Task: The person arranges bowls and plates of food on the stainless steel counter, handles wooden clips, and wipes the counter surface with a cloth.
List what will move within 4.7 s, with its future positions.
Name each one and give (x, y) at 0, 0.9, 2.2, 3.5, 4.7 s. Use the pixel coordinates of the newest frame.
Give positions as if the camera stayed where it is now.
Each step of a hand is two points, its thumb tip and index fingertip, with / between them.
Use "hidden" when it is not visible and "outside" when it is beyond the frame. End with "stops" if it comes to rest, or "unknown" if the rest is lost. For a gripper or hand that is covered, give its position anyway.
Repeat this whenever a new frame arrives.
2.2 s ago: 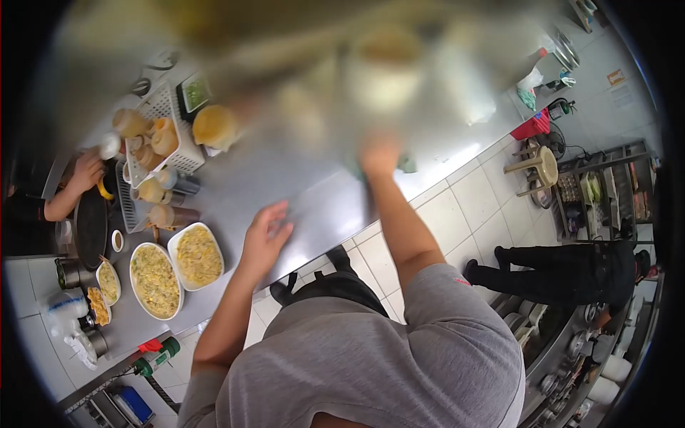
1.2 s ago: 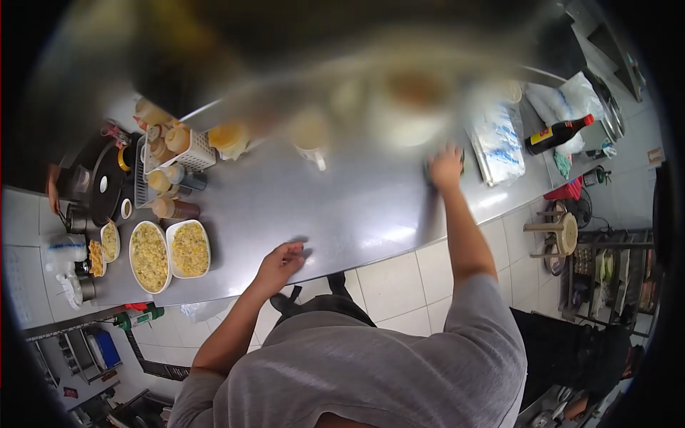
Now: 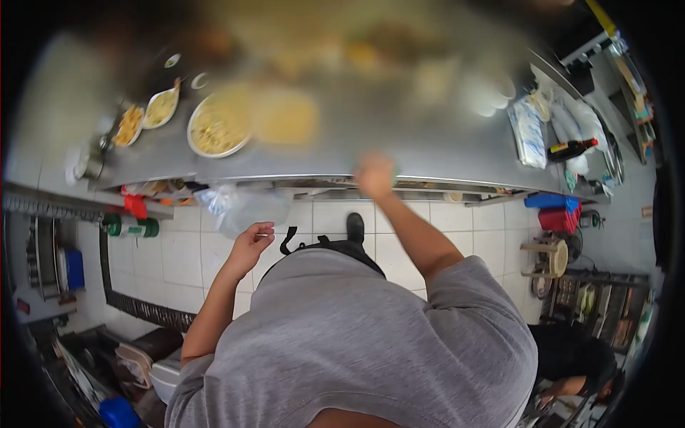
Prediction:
green cloth: (385, 171) (388, 131) stops
square white bowl of fried rice: (286, 118) (286, 118) (292, 128) stops
white serving spoon: hidden (385, 61) (410, 93) (304, 130) (403, 84)
left hand: (271, 237)/(272, 226) (225, 244)/(225, 241) (270, 139)/(272, 140) (275, 144)/(280, 142) (231, 170)/(239, 165)
right hand: (359, 172)/(356, 155) (371, 83)/(376, 68) (410, 104)/(413, 98) (315, 150)/(317, 138) (401, 88)/(397, 89)

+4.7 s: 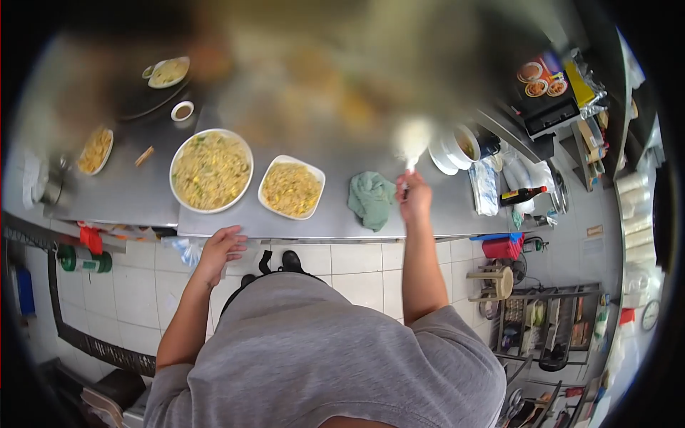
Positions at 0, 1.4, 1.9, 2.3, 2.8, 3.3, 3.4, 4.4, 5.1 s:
wooden clip: hidden hidden hidden hidden (293, 245) (321, 306) (309, 298) hidden hidden
left hand: (234, 236)/(239, 229) (202, 122)/(207, 118) (173, 140)/(177, 128) (162, 176)/(165, 168) (232, 257)/(246, 241) (277, 242)/(277, 237) (271, 243)/(271, 239) (254, 229)/(253, 216) (256, 239)/(255, 236)
right hand: (408, 170)/(404, 170) (232, 89)/(234, 89) (247, 97)/(245, 97) (254, 108)/(250, 104) (297, 256)/(292, 244) (320, 314)/(317, 311) (306, 305)/(303, 306) (246, 130)/(248, 131) (271, 252)/(267, 245)

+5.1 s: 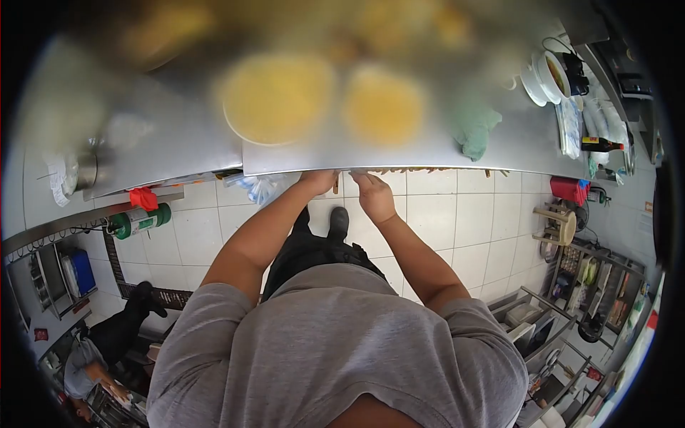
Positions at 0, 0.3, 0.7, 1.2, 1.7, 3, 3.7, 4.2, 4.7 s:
wooden clip: hidden hidden hidden hidden hidden hidden (447, 183) (476, 176) hidden
left hand: (339, 168)/(336, 164) (345, 169)/(340, 162) (340, 162)/(338, 158) (364, 164)/(368, 157) (404, 180)/(395, 171) (380, 204)/(385, 194) (373, 184)/(369, 168) (372, 189)/(369, 169) (375, 59)/(370, 58)
right hand: (361, 184)/(355, 176) (338, 195)/(335, 185) (332, 43)/(334, 44) (368, 98)/(367, 87) (471, 209)/(470, 203) (335, 54)/(331, 54) (460, 189)/(459, 185) (478, 179)/(480, 178) (453, 197)/(450, 197)

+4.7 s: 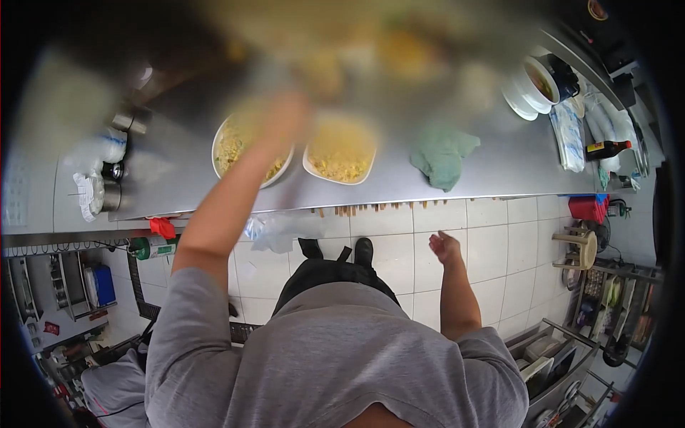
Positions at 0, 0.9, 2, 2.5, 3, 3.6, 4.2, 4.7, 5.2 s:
wooden clip: hidden hidden (280, 270) (269, 282) (374, 293) (410, 243) (398, 230) (391, 211) hidden
left hand: (310, 108)/(308, 108) (317, 100)/(324, 95) (270, 267)/(267, 254) (259, 276)/(262, 267) (369, 239)/(381, 216) (406, 212)/(406, 202) (383, 217)/(382, 207) (384, 212)/(385, 207) (209, 223)/(206, 212)
right hand: (439, 232)/(436, 231) (406, 229)/(406, 224) (325, 210)/(321, 208) (287, 263)/(290, 257) (380, 286)/(382, 283) (412, 250)/(409, 254) (400, 238)/(396, 242) (387, 216)/(384, 219) (366, 242)/(363, 243)

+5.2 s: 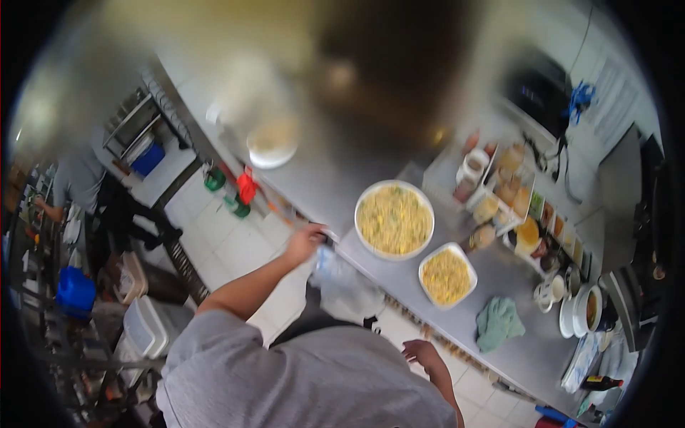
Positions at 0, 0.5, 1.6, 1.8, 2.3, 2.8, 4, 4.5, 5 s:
white soup bowl on a saucer: (272, 139) (272, 140) (313, 148) (320, 149) (324, 148) stops
left hand: (319, 239)/(324, 229) (252, 150)/(251, 145) (290, 159)/(292, 150) (297, 160)/(297, 152) (305, 161)/(303, 154) (303, 156)/(303, 157) (320, 131)/(314, 122) (305, 120)/(303, 116) (302, 163)/(301, 159)
right hand: (408, 347)/(404, 346) (318, 198)/(316, 197) (331, 152)/(333, 155) (340, 156)/(337, 159) (335, 162)/(338, 164) (344, 161)/(353, 166) (356, 142)/(356, 148) (358, 133)/(354, 137) (500, 206)/(503, 203)

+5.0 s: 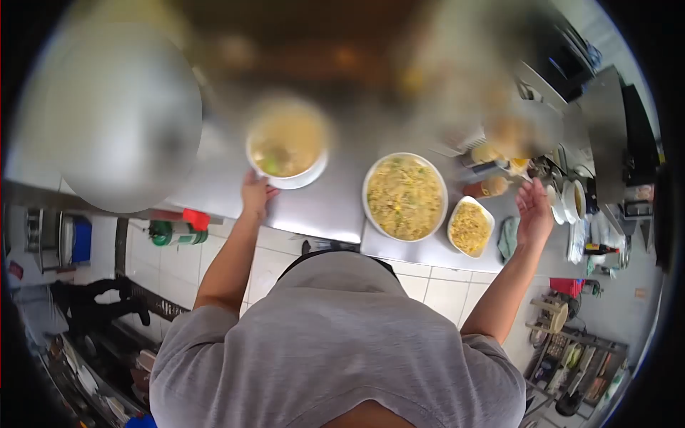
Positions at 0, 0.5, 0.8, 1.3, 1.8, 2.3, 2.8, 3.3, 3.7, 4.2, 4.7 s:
metal garnish spoon: hidden hidden hidden hidden (552, 134) (392, 115) hidden hidden hidden hidden (552, 147)
left hand: (266, 177)/(256, 169) (270, 179)/(255, 169) (271, 209)/(246, 203) (281, 204)/(257, 198) (249, 169)/(244, 166) (245, 168)/(247, 162) (358, 280)/(359, 280) (393, 297)/(389, 294) (409, 310)/(407, 308) (410, 320)/(409, 319) (394, 318)/(391, 317)
right hand: (537, 187)/(532, 176) (534, 134)/(532, 134) (530, 127)/(527, 127) (522, 131)/(519, 129) (560, 148)/(556, 145) (417, 130)/(410, 130) (509, 158)/(506, 157) (532, 133)/(531, 134) (540, 135)/(537, 135) (534, 140)/(534, 145) (557, 152)/(556, 156)

